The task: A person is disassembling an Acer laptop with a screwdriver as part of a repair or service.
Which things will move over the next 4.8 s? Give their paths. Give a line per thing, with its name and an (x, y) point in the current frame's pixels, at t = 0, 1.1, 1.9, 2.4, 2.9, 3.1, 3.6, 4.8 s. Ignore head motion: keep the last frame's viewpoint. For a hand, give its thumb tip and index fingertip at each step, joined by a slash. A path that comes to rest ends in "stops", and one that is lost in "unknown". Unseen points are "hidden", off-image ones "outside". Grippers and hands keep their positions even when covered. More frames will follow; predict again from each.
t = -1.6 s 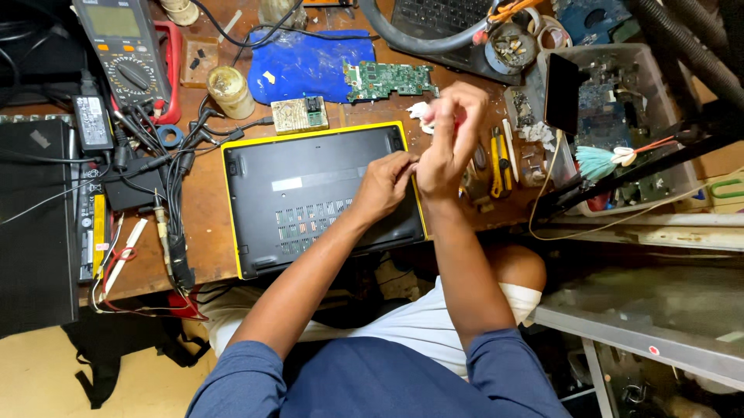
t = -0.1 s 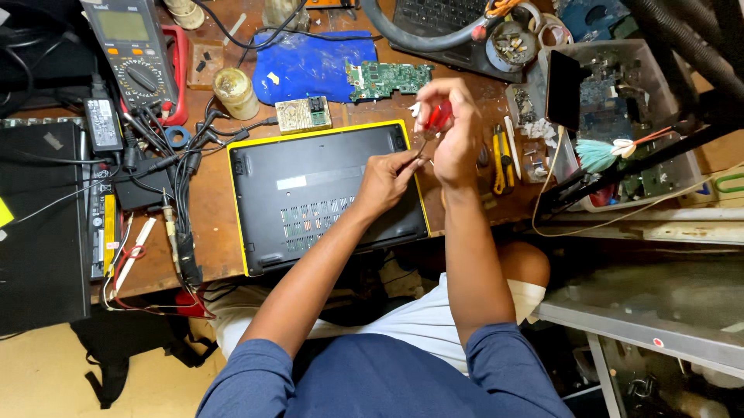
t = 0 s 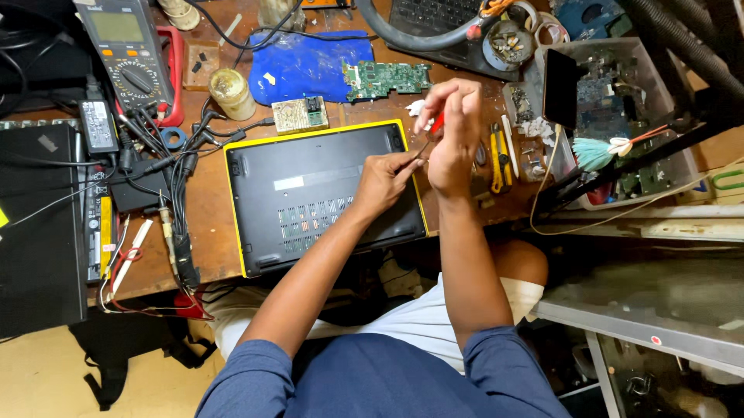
red-handled screwdriver: (432, 132) (436, 131) (434, 130) (435, 128) (444, 131) (445, 133) (456, 136) (418, 93)
left hand: (422, 161)/(428, 156) (423, 160)/(422, 158) (422, 165)/(427, 162) (421, 160)/(426, 157) (424, 169)/(419, 150) (412, 183)/(404, 163) (411, 183)/(401, 166) (387, 155)/(394, 146)
right hand: (456, 99)/(433, 93) (470, 103)/(446, 93) (448, 117)/(435, 122) (462, 108)/(423, 110) (425, 143)/(417, 143) (413, 150)/(419, 141) (435, 145)/(424, 142) (405, 102)/(405, 105)

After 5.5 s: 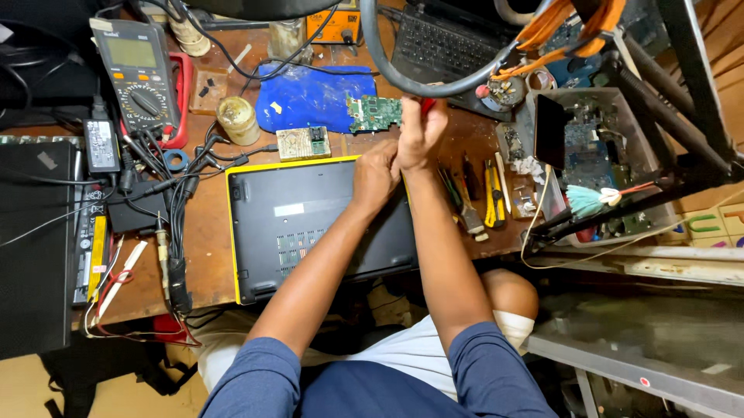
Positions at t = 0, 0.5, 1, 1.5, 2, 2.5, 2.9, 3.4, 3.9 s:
left hand: (400, 152)/(407, 151) (400, 151)/(406, 147) (398, 151)/(404, 151) (403, 152)/(410, 146) (401, 153)/(406, 156) (401, 155)/(405, 159) (404, 156)/(398, 167) (402, 152)/(405, 159) (408, 147)/(408, 154)
right hand: (405, 97)/(411, 91) (400, 105)/(410, 135) (380, 102)/(405, 127) (386, 124)/(418, 125) (380, 110)/(398, 134) (383, 104)/(401, 136) (397, 105)/(404, 114) (411, 99)/(415, 116) (392, 132)/(403, 131)

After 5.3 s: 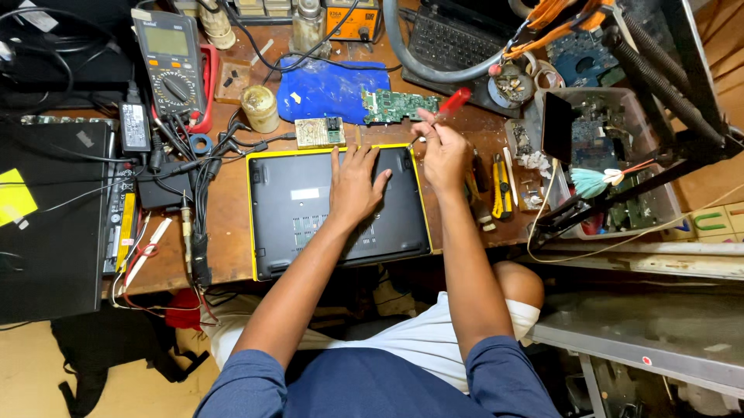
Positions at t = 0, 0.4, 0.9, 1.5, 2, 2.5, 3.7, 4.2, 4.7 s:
red-handled screwdriver: (439, 116) (441, 116) (462, 127) (427, 164) (424, 183) (412, 188) (390, 183) (395, 183) (405, 198)
left hand: (390, 172)/(378, 149) (390, 171)/(379, 149) (384, 168)/(377, 152) (344, 189)/(346, 192) (347, 207)/(345, 197) (358, 208)/(356, 198) (388, 206)/(392, 213) (386, 207)/(394, 208) (389, 210)/(394, 219)
right hand: (418, 123)/(417, 112) (423, 119)/(413, 122) (438, 128)/(428, 120) (411, 162)/(402, 155) (400, 188)/(393, 186) (393, 190)/(389, 188) (386, 172)/(379, 173) (407, 150)/(404, 190) (413, 198)/(414, 217)

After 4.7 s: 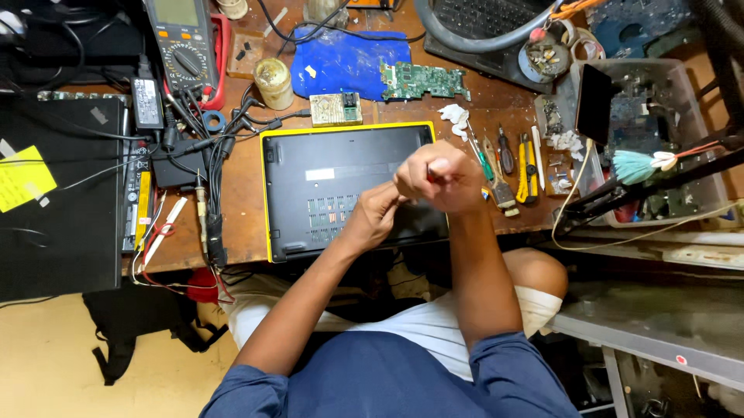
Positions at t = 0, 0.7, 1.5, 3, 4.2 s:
red-handled screwdriver: (425, 181) (420, 163) (434, 173) (427, 181) (423, 168)
left hand: (407, 193)/(413, 202) (395, 180)/(412, 178) (343, 166)/(357, 160) (366, 182)/(374, 177) (363, 180)/(372, 177)
right hand: (436, 181)/(435, 201) (430, 136)/(428, 135) (473, 136)/(440, 168) (472, 169)/(433, 173) (413, 176)/(401, 172)

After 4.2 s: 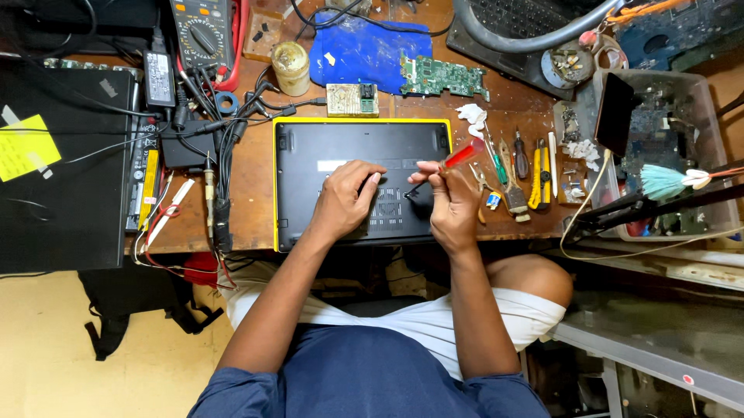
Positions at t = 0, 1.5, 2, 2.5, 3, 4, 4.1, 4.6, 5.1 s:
red-handled screwdriver: (442, 167) (464, 166) (359, 180) (284, 215) (276, 241) (265, 243) (272, 247) (268, 235) (269, 229)
left hand: (377, 176)/(386, 173) (380, 188)/(379, 189) (268, 210)/(282, 192) (258, 243)/(272, 226) (284, 257)/(273, 216) (268, 243)/(275, 258) (282, 249)/(288, 261) (272, 242)/(273, 262) (264, 239)/(278, 244)
right hand: (430, 174)/(418, 170) (448, 168)/(449, 158) (338, 195)/(341, 190) (268, 230)/(266, 232) (264, 246)/(266, 249) (248, 218)/(223, 248) (252, 212)/(235, 257) (258, 199)/(238, 257) (265, 186)/(243, 236)

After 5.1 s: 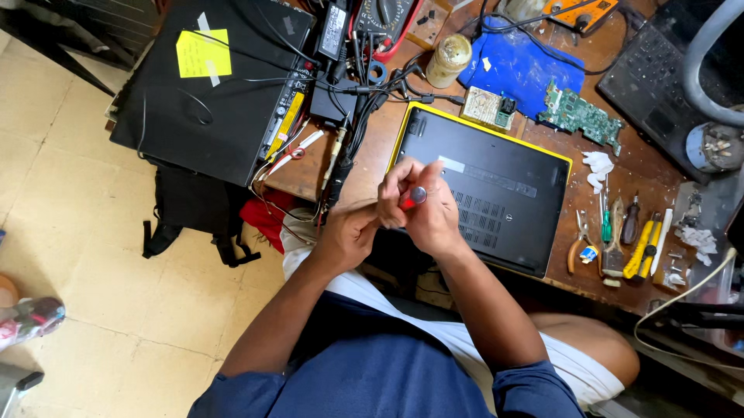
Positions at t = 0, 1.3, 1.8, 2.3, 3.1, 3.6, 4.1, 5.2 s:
red-handled screwdriver: (403, 204) (391, 214) (410, 198) (528, 181) (480, 155) (485, 141) (481, 142) (490, 143)
left hand: (385, 211)/(395, 220) (388, 214)/(381, 215) (382, 224)/(378, 212) (437, 183)/(444, 182) (448, 172)/(454, 152) (457, 165)/(459, 175) (463, 163)/(478, 156) (467, 161)/(466, 171)
right hand: (431, 165)/(387, 203) (382, 218)/(385, 221) (399, 208)/(390, 206) (503, 180)/(500, 177) (469, 157)/(466, 155) (518, 119)/(493, 129) (509, 114)/(505, 110) (498, 120)/(500, 113)

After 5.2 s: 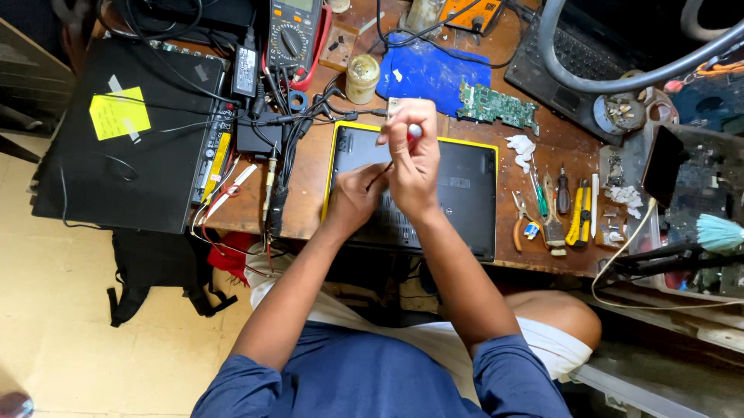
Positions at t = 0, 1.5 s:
left hand: (391, 167)/(393, 176) (359, 156)/(374, 145)
right hand: (392, 126)/(394, 120) (380, 163)/(381, 162)

